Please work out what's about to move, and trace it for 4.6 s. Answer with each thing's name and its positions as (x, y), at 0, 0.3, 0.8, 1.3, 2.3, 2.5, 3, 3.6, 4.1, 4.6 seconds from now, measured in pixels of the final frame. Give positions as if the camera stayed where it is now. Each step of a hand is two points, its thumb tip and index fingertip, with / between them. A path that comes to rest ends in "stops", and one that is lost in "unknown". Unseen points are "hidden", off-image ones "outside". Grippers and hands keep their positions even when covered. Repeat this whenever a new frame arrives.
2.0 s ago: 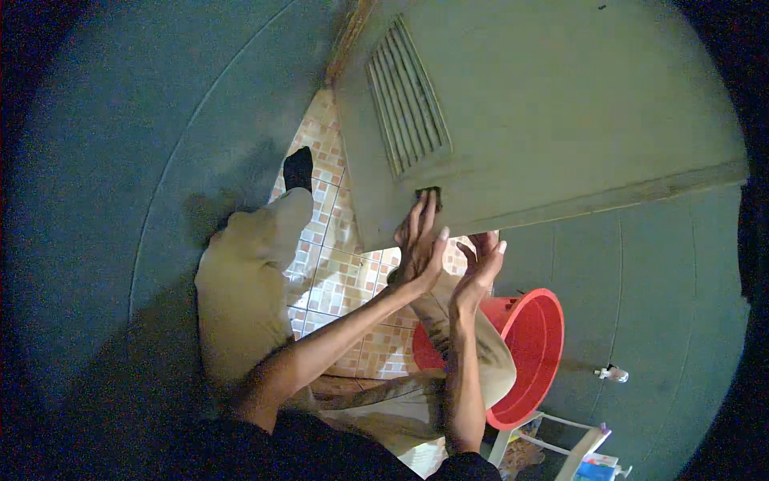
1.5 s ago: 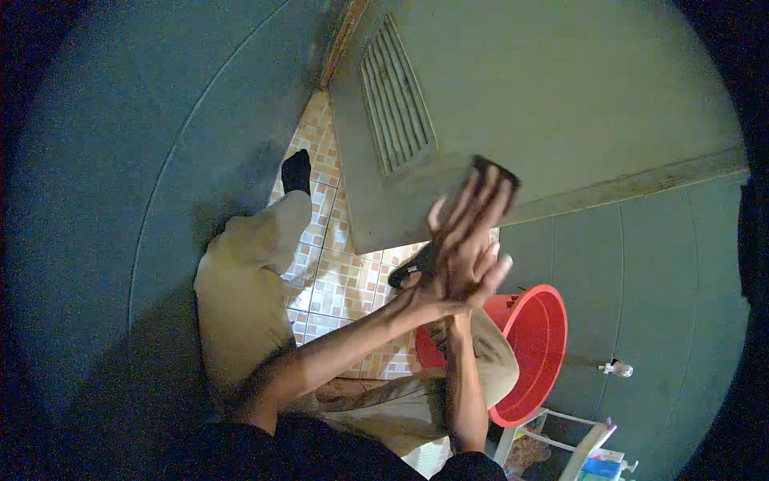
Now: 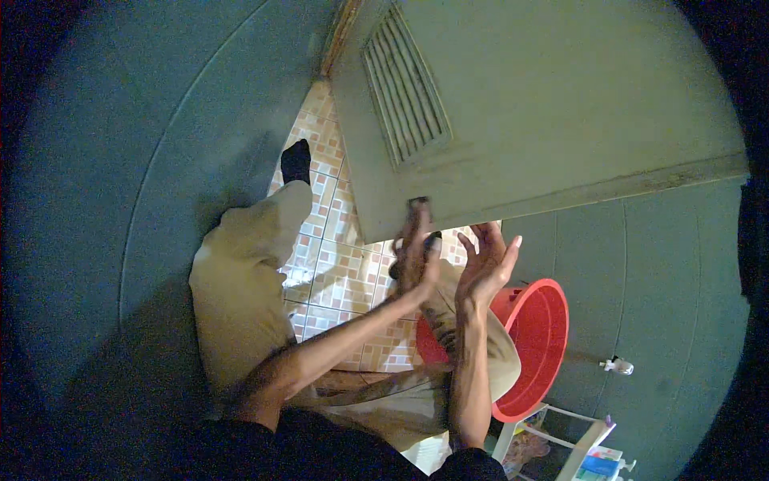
small dark sandpaper piece: (418, 209) (479, 206) (368, 216) (441, 212) (425, 226) (409, 227) (380, 225) (397, 222) (399, 235) (405, 231)
left hand: (435, 242)/(417, 206) (480, 265)/(476, 210) (382, 223)/(372, 223) (448, 252)/(441, 209) (445, 265)/(426, 225) (441, 265)/(414, 230) (403, 254)/(378, 223) (423, 266)/(401, 221) (431, 277)/(397, 234) (434, 274)/(405, 232)

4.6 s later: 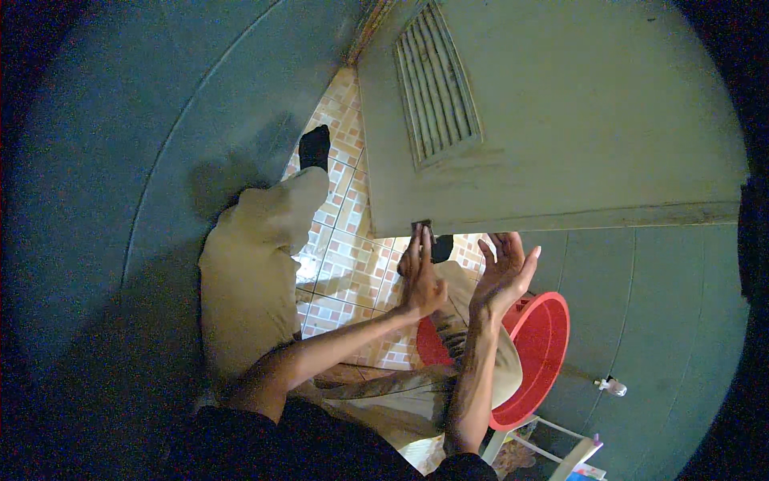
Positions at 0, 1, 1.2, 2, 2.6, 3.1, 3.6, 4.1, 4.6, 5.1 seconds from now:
small dark sandpaper piece: (422, 230) (400, 227) (404, 229) (447, 219) (485, 184) (558, 163) (553, 172) (639, 153) (594, 180) (644, 136)
pale green door with vent: (586, 75) (580, 79) (557, 84) (559, 56) (572, 11) (590, 21) stops
left hand: (445, 276)/(422, 230) (409, 261)/(400, 226) (413, 262)/(405, 226) (462, 271)/(444, 215) (467, 234)/(492, 183) (518, 211)/(568, 172) (515, 206)/(562, 184) (602, 196)/(648, 161) (556, 216)/(603, 186) (613, 177)/(654, 141)
right hand: (542, 252)/(505, 229) (536, 251)/(500, 228) (532, 249)/(499, 224) (526, 238)/(492, 212) (498, 206)/(494, 187) (524, 196)/(532, 170) (532, 206)/(537, 176) (558, 196)/(529, 178) (559, 199)/(531, 177) (562, 205)/(530, 186)

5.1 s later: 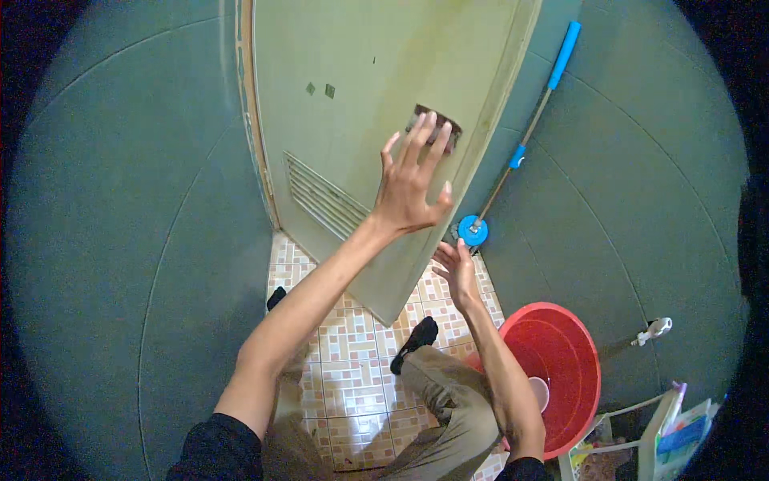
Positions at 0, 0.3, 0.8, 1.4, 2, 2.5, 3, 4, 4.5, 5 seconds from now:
small dark sandpaper piece: (434, 130) (413, 221) (405, 263) (356, 286) (362, 290) (359, 304) (333, 323) (355, 306) (356, 317) (354, 334)
pale green door with vent: (370, 78) (374, 80) (386, 156) (368, 146) (374, 146) (359, 141) (342, 156) (358, 113) (362, 105) (357, 110)
left hand: (445, 187)/(442, 124) (411, 265)/(421, 221) (433, 300)/(410, 258) (383, 320)/(351, 285) (388, 327)/(358, 290) (386, 338)/(354, 304) (360, 353)/(329, 323) (377, 346)/(351, 304) (380, 341)/(363, 317) (376, 349)/(353, 329)
right hand: (463, 237)/(435, 242) (465, 237)/(435, 242) (461, 234)/(431, 245) (417, 260)/(400, 254) (428, 258)/(406, 265) (413, 277)/(405, 274) (411, 318)/(413, 319) (406, 312)/(397, 305) (415, 313)/(410, 301) (406, 320)/(398, 305)

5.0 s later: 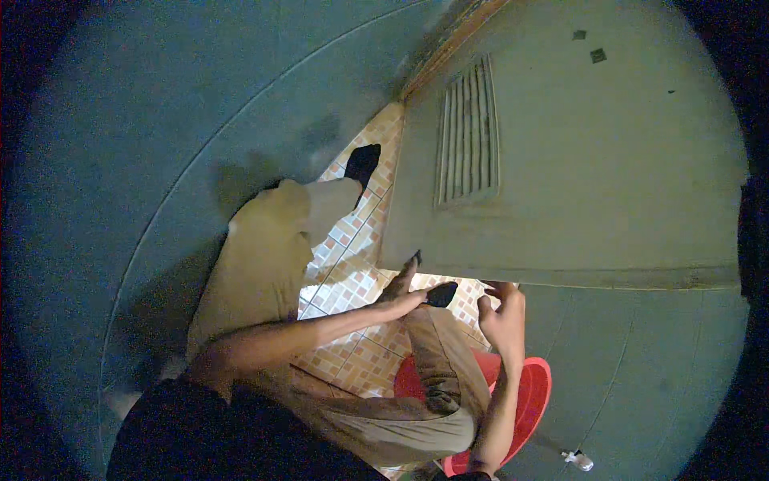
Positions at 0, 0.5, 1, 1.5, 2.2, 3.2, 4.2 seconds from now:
small dark sandpaper piece: (416, 260) (447, 241) (432, 241) (428, 244) (436, 249) (437, 249) (458, 251)
left hand: (426, 291)/(415, 254) (439, 276)/(449, 239) (427, 254)/(422, 245) (426, 258)/(420, 248) (430, 262)/(428, 253) (432, 264)/(429, 253) (445, 292)/(454, 245)

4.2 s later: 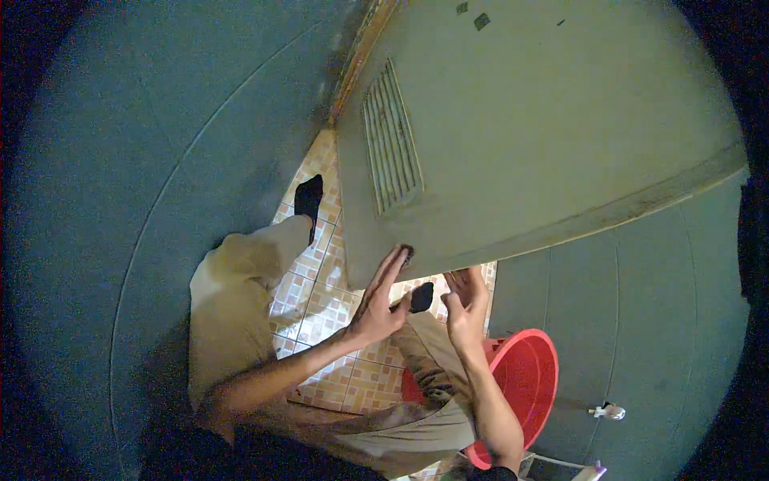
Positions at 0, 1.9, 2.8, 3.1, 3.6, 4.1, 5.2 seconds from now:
small dark sandpaper piece: (406, 254) (384, 266) (379, 253) (367, 246) (366, 248) (377, 252) (395, 263)
left hand: (406, 295)/(400, 249) (389, 287)/(384, 259) (379, 263)/(382, 250) (367, 253)/(366, 240) (370, 254)/(359, 245) (376, 260)/(373, 246) (406, 309)/(403, 269)
right hand: (446, 291)/(456, 248) (447, 287)/(449, 258) (446, 284)/(447, 264) (422, 281)/(437, 258) (425, 279)/(434, 261) (428, 277)/(438, 255) (435, 274)/(445, 253)

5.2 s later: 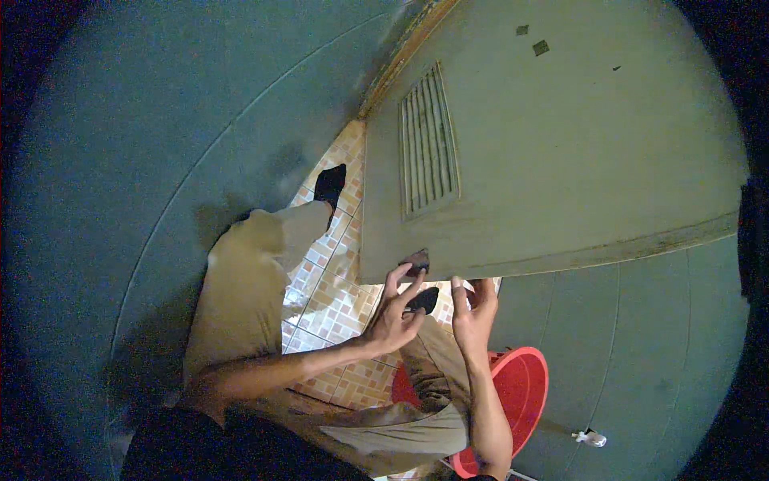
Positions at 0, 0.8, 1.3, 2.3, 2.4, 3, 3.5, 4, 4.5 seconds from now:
small dark sandpaper piece: (416, 263) (423, 260) (410, 257) (423, 255) (428, 257) (417, 256) (431, 254) (432, 257) (413, 257)
left hand: (419, 310)/(423, 271) (420, 313)/(432, 267) (416, 307)/(419, 263) (421, 310)/(432, 262) (423, 311)/(436, 262) (416, 306)/(425, 261) (421, 309)/(438, 262) (426, 311)/(442, 261) (412, 305)/(421, 263)
right hand: (456, 280)/(467, 261) (459, 290)/(470, 265) (462, 301)/(462, 272) stops

